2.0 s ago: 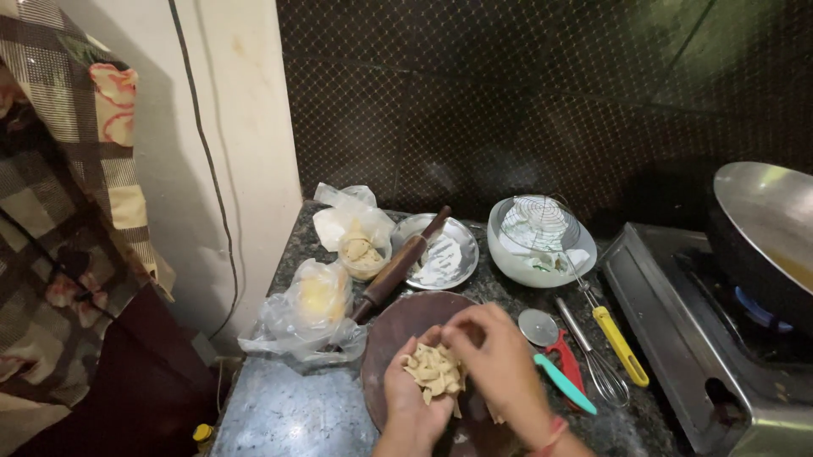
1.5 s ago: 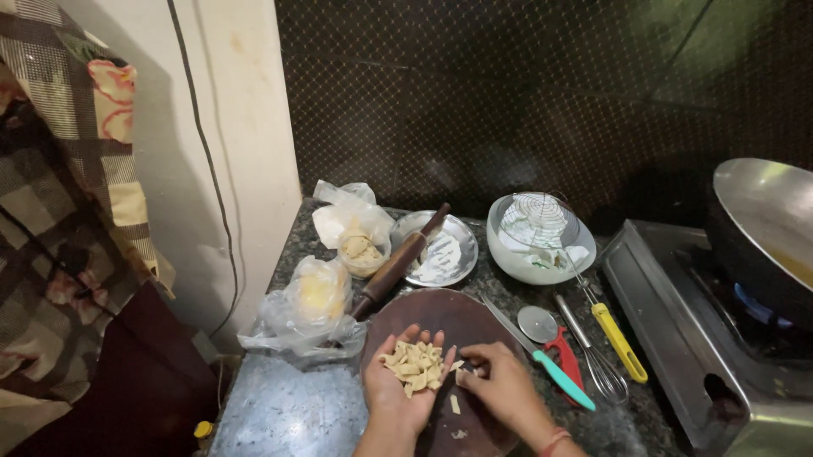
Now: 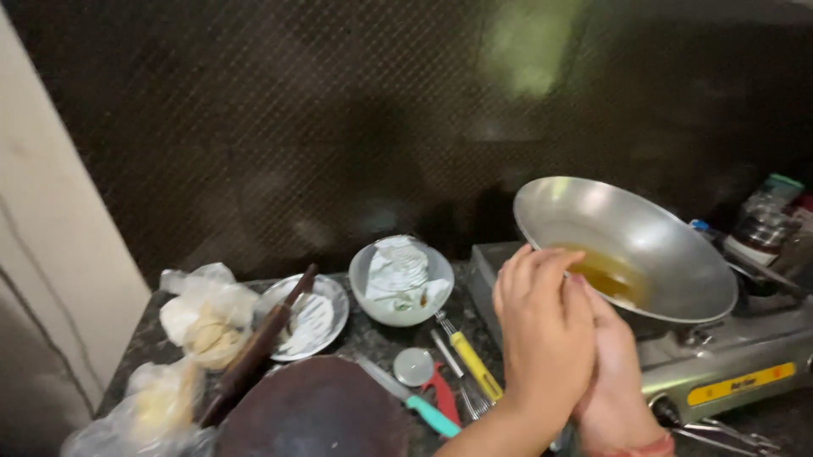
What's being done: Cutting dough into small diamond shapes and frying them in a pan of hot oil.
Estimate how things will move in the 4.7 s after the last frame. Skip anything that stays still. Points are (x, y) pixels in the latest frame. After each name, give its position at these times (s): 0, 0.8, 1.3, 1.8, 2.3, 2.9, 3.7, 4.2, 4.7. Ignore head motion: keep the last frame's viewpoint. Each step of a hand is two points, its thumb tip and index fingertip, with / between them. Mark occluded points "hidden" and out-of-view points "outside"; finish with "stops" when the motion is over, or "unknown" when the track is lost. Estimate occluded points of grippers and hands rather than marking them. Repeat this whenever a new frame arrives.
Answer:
bunch of small cut dough pieces: (533, 336) (677, 249) (649, 267) (632, 266) (621, 268) (625, 275) (630, 282) stops
left hand: (574, 283)/(577, 259) (695, 182)/(626, 190) (657, 167)/(603, 200) (647, 163)/(602, 185) (648, 162)/(604, 184) (642, 166)/(598, 186) (636, 164)/(592, 183) (636, 172)/(601, 190) (684, 217)/(675, 197)
right hand: (576, 289)/(544, 269) (643, 202)/(624, 216) (649, 283)/(633, 284) (627, 271)/(616, 265) (604, 261)/(603, 252) (613, 262)/(598, 254) (622, 232)/(608, 232) (645, 220)/(622, 219) (689, 242)/(668, 227)

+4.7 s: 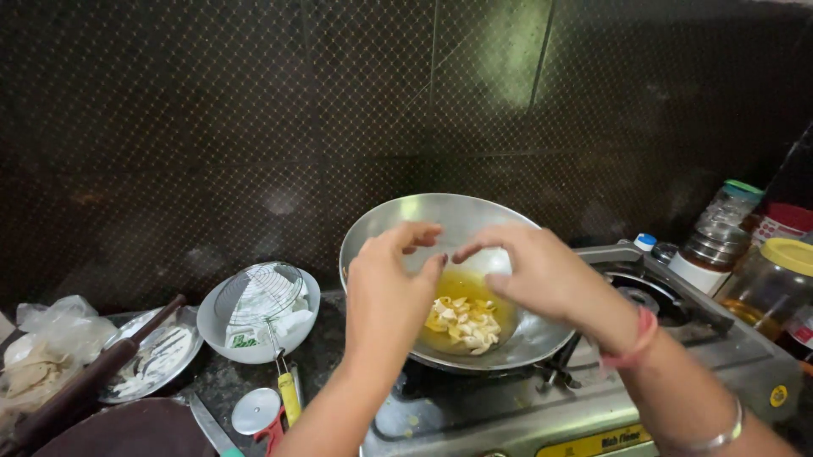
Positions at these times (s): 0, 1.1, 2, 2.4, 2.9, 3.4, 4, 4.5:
left hand: (439, 257)/(436, 230) (470, 373)/(471, 350) outside outside/(498, 456) outside outside outside (524, 342)/(542, 288)
right hand: (495, 281)/(473, 262) (509, 399)/(502, 366) outside outside outside outside outside (542, 358)/(536, 290)

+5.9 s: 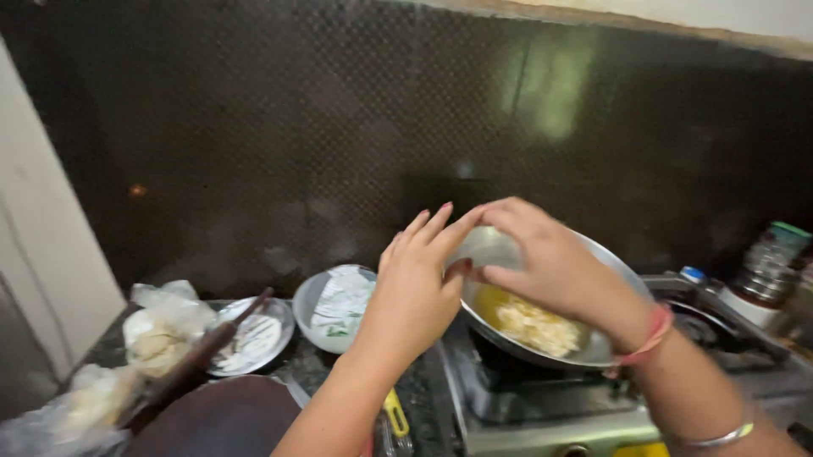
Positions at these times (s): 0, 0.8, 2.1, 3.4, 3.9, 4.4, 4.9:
wire skimmer with yellow handle: (391, 404) (360, 302) (640, 251) (624, 267) (627, 273) (629, 269) (631, 256)
left hand: (463, 266)/(471, 211) (346, 269)/(338, 228) (499, 250)/(490, 217) (504, 256)/(491, 232) (502, 260)/(494, 241) stops
right hand: (482, 279)/(474, 224) (370, 328)/(367, 303) (667, 265)/(646, 252) (660, 278)/(632, 263) (662, 280)/(633, 266) (665, 281)/(635, 265) (671, 271)/(643, 256)

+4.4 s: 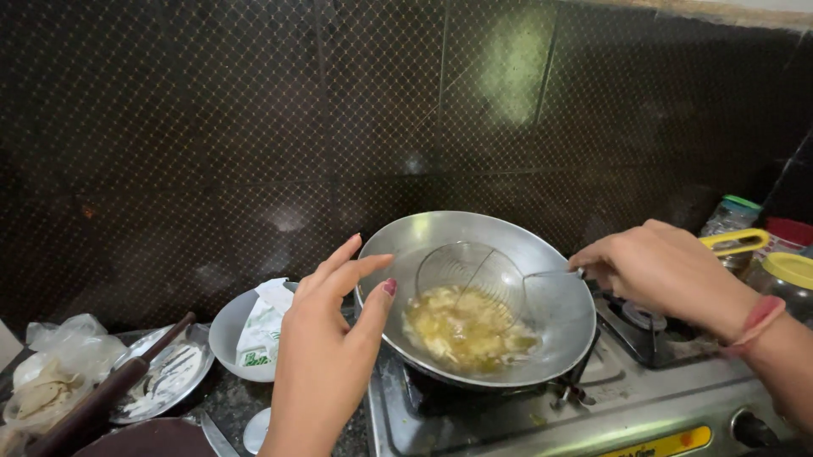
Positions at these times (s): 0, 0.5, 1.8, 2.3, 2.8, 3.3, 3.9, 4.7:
wire skimmer with yellow handle: (554, 273) (558, 256) (551, 264) (536, 261) (550, 255) (550, 267) (539, 269) (551, 254)
right hand: (597, 282)/(567, 264) (606, 269)/(578, 251) (589, 274)/(566, 258) (576, 271)/(555, 253) (587, 265)/(567, 252) (597, 280)/(571, 265) (580, 278)/(560, 260) (591, 260)/(572, 249)

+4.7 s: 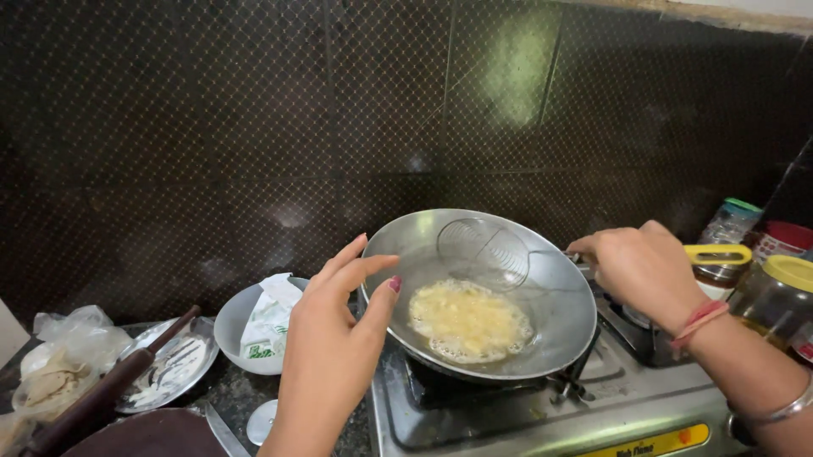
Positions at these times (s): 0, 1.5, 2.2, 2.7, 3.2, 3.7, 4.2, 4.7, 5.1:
wire skimmer with yellow handle: (555, 254) (557, 280) (562, 252) (565, 253) (548, 276) (561, 250) (561, 244) (541, 242) (474, 202)
left hand: (392, 284)/(388, 252) (400, 278)/(391, 248) (390, 284)/(384, 252) (395, 281)/(384, 251) (396, 281)/(387, 253) (396, 280)/(385, 252) (391, 287)/(383, 259) (331, 288)/(332, 259) (204, 306)/(215, 269)
right hand: (594, 260)/(575, 249) (610, 283)/(576, 270) (611, 262)/(580, 245) (610, 264)/(587, 252) (586, 283)/(565, 263) (609, 256)/(582, 239) (611, 255)/(589, 239) (597, 259)/(570, 240) (505, 240)/(486, 239)

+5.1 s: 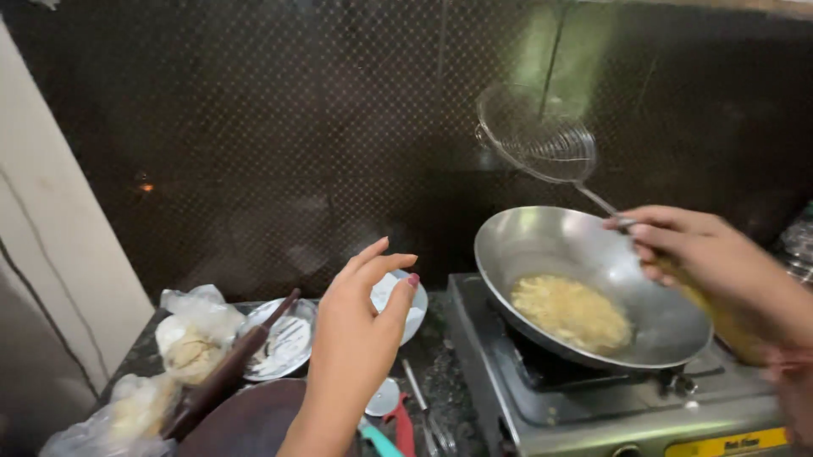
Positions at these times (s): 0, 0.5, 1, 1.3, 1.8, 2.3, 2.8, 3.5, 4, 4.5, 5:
wire skimmer with yellow handle: (597, 199) (411, 316) (407, 333) stops
flat scrap of dough: hidden hidden hidden hidden hidden hidden hidden hidden hidden (200, 326) (270, 415)
left hand: (411, 281)/(406, 251) (252, 327)/(259, 303) (244, 352)/(249, 335) (249, 356)/(254, 342) (278, 435)/(281, 398) (280, 448)/(280, 414) (252, 435)/(252, 410) (209, 335)/(179, 331) (199, 331)/(200, 325) (206, 318)/(206, 307) (237, 367)/(248, 360)
right hand: (639, 234)/(612, 233) (419, 334)/(409, 316) (397, 366)/(404, 323) (332, 367)/(338, 327) (278, 435)/(281, 397) (278, 452)/(283, 410) (282, 451)/(285, 408) (302, 450)/(303, 410) (296, 453)/(296, 411) outside/(301, 416) (291, 435)/(306, 392)

